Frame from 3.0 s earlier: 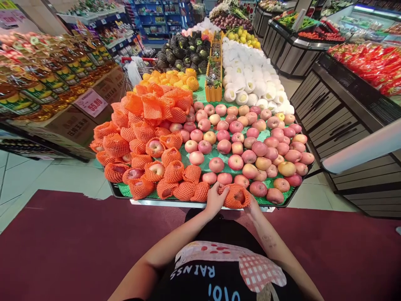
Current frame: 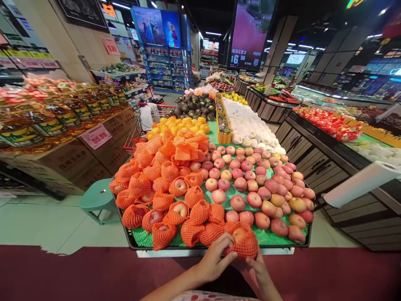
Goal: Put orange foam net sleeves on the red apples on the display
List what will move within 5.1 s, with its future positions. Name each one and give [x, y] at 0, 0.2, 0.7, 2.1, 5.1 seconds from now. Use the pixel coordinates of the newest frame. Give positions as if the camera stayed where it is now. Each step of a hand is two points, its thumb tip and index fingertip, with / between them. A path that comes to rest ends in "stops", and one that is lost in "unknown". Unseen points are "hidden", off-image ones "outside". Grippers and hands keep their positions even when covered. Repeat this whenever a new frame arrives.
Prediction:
orange foam net sleeve: [243, 242] [228, 261] hidden [257, 232] [257, 232]
red apple: [241, 238] [225, 258] hidden [258, 233] [258, 233]
left hand: [236, 253]/[231, 254] [222, 256]/[217, 264] [195, 250]/[197, 253] [194, 208]/[193, 204] [231, 203]/[233, 202]
right hand: [247, 256]/[246, 230] [239, 270]/[227, 244] unknown

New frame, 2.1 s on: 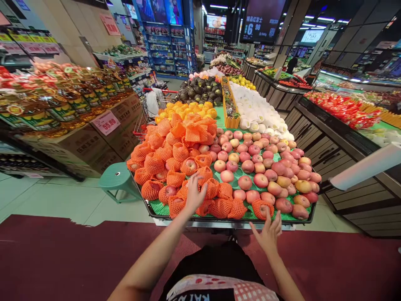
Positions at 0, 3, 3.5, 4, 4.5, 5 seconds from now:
orange foam net sleeve: hidden [243, 185] [258, 186] [247, 205] [250, 214] [267, 215]
red apple: [245, 182] [245, 186] [258, 185] [247, 204] [250, 213] [264, 212]
left hand: [206, 183]/[206, 180] [239, 183]/[241, 182] [251, 176]/[252, 178] [237, 192]/[243, 194] [248, 211]/[245, 199] [261, 225]/[264, 204]

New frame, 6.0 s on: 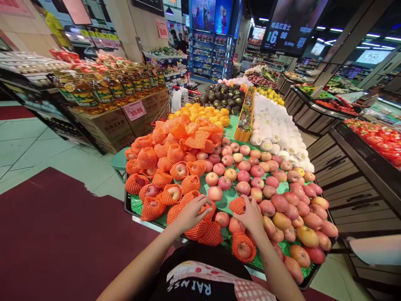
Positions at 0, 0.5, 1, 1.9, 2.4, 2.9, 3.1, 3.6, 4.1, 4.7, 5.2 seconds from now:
orange foam net sleeve: hidden hidden hidden [216, 242] outside outside outside outside [239, 279] [240, 255] [198, 259]
red apple: [222, 219] [222, 219] [222, 219] [222, 219] [222, 219] [222, 219] [222, 219] [224, 219] [224, 220] [207, 215] [207, 222]
left hand: [212, 208]/[212, 209] [196, 194]/[197, 193] [203, 164]/[203, 158] [221, 236]/[225, 222] [251, 287]/[239, 275] outside outside [226, 233]/[229, 219] [223, 226]/[225, 220] [202, 224]/[210, 218] [197, 225]/[210, 225]
right hand: [236, 212]/[241, 196] [230, 221]/[238, 197] [233, 249]/[230, 234] [218, 241]/[224, 226] outside outside outside [296, 298]/[288, 281] [249, 265]/[252, 257] [250, 249]/[251, 247] [201, 238]/[199, 230]

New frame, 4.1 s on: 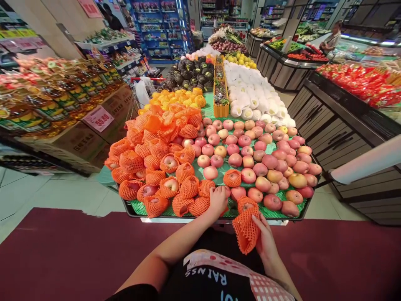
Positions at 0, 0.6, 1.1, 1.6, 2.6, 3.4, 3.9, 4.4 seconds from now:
orange foam net sleeve: [246, 229] [243, 212] [206, 227] [210, 205] [214, 197] [212, 198] [212, 187] [211, 189]
red apple: [225, 192] [208, 192] [208, 198] [207, 199] [213, 197] [211, 198] [212, 188] [212, 190]
left hand: [225, 197]/[226, 191] [205, 200]/[210, 194] [200, 202]/[211, 198] [201, 200]/[198, 207] [203, 183]/[213, 189] [200, 185]/[209, 194] [200, 193]/[208, 180] [198, 185]/[207, 186]
right hand: [252, 216]/[254, 210] [250, 204]/[252, 203] [204, 210]/[202, 205] [209, 192]/[214, 194] [219, 184]/[220, 185] [217, 185]/[219, 191] [214, 197]/[215, 197] [202, 203]/[214, 184]

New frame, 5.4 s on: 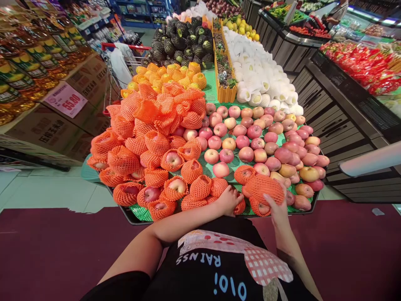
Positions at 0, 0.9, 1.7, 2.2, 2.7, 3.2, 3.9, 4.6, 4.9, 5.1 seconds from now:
orange foam net sleeve: [263, 194] [235, 191] [234, 199] [233, 196] [236, 185] stops
red apple: [263, 194] [235, 191] [234, 197] [233, 193] [237, 185] stops
orange foam net sleeve: hidden hidden hidden hidden [147, 112] [217, 187] [237, 190] [232, 188] [233, 201] [233, 196]
left hand: [235, 217]/[240, 197] [224, 195]/[228, 195] [221, 197]/[225, 195] [222, 197]/[226, 195] [156, 123]/[152, 118] [208, 178]/[200, 179] [230, 188]/[225, 189] [218, 178]/[218, 180] [229, 185]/[228, 186] [229, 175]/[231, 176]
right hand: [264, 192]/[273, 180] [232, 198]/[240, 181] [228, 195]/[230, 180] [230, 188]/[227, 175] [241, 194]/[248, 181] [242, 184]/[230, 180] [236, 196]/[239, 184] [245, 187]/[245, 181] [252, 187]/[247, 180] [238, 193]/[231, 189]

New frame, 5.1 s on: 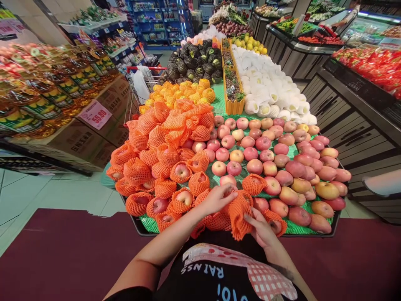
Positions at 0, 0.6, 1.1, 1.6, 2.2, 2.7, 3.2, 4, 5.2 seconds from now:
orange foam net sleeve: [240, 214] [275, 214] [275, 214] [251, 241] [237, 217] [239, 223] [240, 219] [241, 212] [217, 170]
red apple: [219, 169] [220, 167] [237, 218] [228, 219] [237, 219] [239, 222] [238, 218] [237, 212] [217, 170]
left hand: [235, 191]/[238, 192] [215, 173]/[222, 162] [236, 232]/[241, 208] [237, 228]/[243, 216] [229, 206]/[226, 209] [234, 206]/[230, 211] [235, 209]/[234, 207] [245, 233]/[236, 194] [196, 147]/[195, 140]
right hand: [245, 212]/[238, 206] [293, 205]/[280, 198] [292, 201]/[279, 195] [247, 230]/[243, 218] [244, 206]/[248, 209] [248, 212]/[247, 213] unknown

